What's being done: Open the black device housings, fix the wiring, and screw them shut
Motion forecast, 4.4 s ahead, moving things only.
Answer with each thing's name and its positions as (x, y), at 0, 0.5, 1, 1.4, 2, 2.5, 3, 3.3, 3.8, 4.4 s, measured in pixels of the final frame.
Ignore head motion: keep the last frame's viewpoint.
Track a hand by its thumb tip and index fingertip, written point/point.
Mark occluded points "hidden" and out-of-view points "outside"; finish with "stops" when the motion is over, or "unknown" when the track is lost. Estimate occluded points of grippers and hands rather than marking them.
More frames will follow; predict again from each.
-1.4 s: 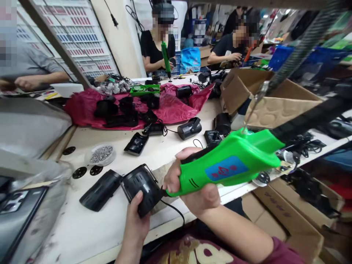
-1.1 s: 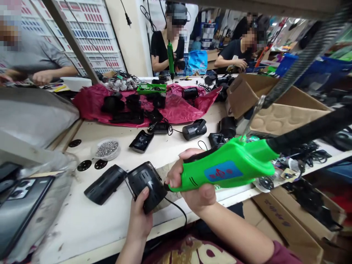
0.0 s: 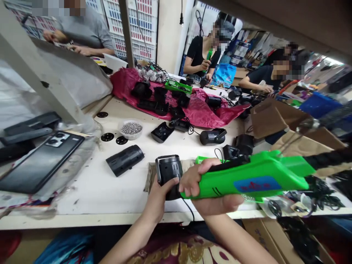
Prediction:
green electric screwdriver: (247, 180) (257, 207) (245, 175) (225, 150) (256, 150) (223, 131) (224, 133) (226, 145) (223, 147) (233, 138)
black device housing with metal bracket: (169, 175) (169, 176) (172, 177) (170, 175) (170, 178) (170, 178) (172, 177) (170, 176) (171, 179) (172, 184)
left hand: (177, 177)/(172, 170) (176, 176)/(172, 171) (178, 178)/(167, 165) (177, 175)/(168, 165) (177, 176)/(164, 165) (176, 175)/(162, 164) (179, 176)/(166, 164) (179, 175)/(163, 162) (175, 168)/(164, 164) (175, 172)/(164, 163)
right hand: (247, 211)/(205, 177) (230, 223)/(196, 181) (268, 185)/(235, 148) (211, 163)/(189, 143) (256, 159)/(226, 138) (225, 139)/(202, 133) (228, 139)/(202, 134) (226, 152)/(203, 136) (221, 158)/(200, 142) (241, 144)/(210, 134)

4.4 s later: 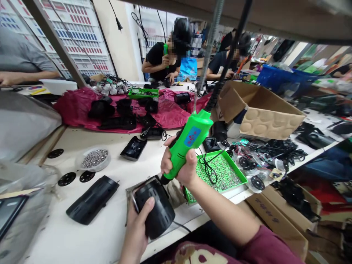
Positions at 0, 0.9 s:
green electric screwdriver: (188, 144) (201, 154)
right hand: (195, 150)/(168, 145) (195, 173)/(168, 151)

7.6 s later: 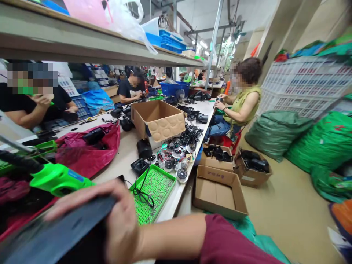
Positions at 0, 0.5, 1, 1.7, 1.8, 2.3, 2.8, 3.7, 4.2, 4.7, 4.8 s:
green electric screwdriver: (62, 180) (62, 180) (62, 180) (62, 180) (62, 180) (62, 180) (62, 180) (117, 187) (137, 177) (136, 178) (140, 172)

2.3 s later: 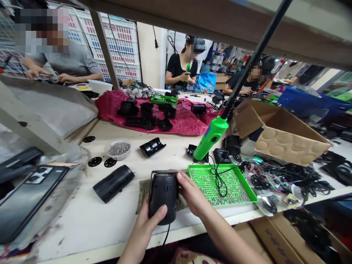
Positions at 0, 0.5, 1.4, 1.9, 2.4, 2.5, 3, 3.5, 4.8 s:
green electric screwdriver: (210, 139) (210, 139) (197, 149) (207, 154) (207, 153) (215, 153) (184, 157) (193, 161) (211, 166)
black device housing with metal bracket: (163, 197) (153, 204) (155, 194) (157, 195) (155, 195) (157, 196) (158, 194) (160, 192) (155, 189)
left hand: (163, 201)/(159, 189) (154, 212)/(151, 193) (154, 187)/(150, 181) (158, 188)/(152, 181) (157, 189)/(151, 181) (159, 189)/(152, 181) (159, 184)/(153, 177) (162, 185)/(156, 177) (156, 183)/(151, 178)
right hand: (176, 173)/(169, 171) (202, 155)/(199, 139) (182, 160)/(185, 146) (198, 161)/(187, 150) (203, 159)/(188, 149) (217, 162)/(196, 148) (176, 167)/(165, 155) (188, 175)/(171, 154) (207, 176)/(191, 164)

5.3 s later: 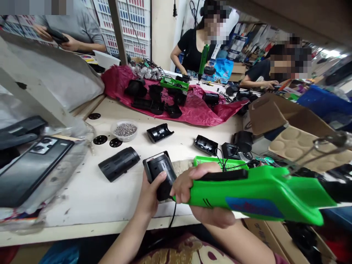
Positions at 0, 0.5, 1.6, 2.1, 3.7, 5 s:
green electric screwdriver: (247, 194) (222, 178) (234, 149) (259, 156) hidden (239, 144)
black device housing with metal bracket: (161, 175) (154, 175) (160, 180) (157, 182) stops
left hand: (166, 171)/(157, 162) (158, 171)/(155, 167) (163, 176)/(152, 164) (158, 178)/(151, 166) (158, 174)/(151, 166) (156, 178)/(151, 170)
right hand: (232, 221)/(192, 177) (233, 194)/(196, 165) (226, 158)/(205, 142) (254, 166)/(228, 140) unknown

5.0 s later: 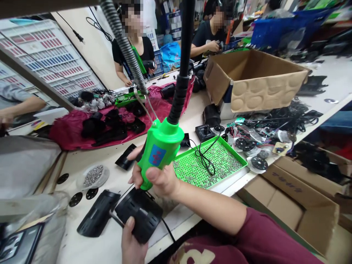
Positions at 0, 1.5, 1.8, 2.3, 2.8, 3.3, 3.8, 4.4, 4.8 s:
green electric screwdriver: (159, 152) (136, 191) (143, 196) (157, 187) (163, 164) (150, 165) (171, 156) (164, 163) hidden
left hand: (132, 211)/(131, 202) (135, 209)/(132, 195) (136, 211)/(133, 197) (121, 214)/(132, 202) (122, 211)/(131, 199) (120, 211)/(130, 200) (116, 214)/(124, 201) (117, 215)/(129, 200) (119, 212)/(128, 200)
right hand: (143, 173)/(127, 157) (107, 242)/(99, 203) (117, 243)/(98, 201) (126, 235)/(108, 191) (144, 189)/(130, 166) (127, 199)/(124, 181) (149, 190)/(131, 167) (143, 201)/(129, 172) unknown

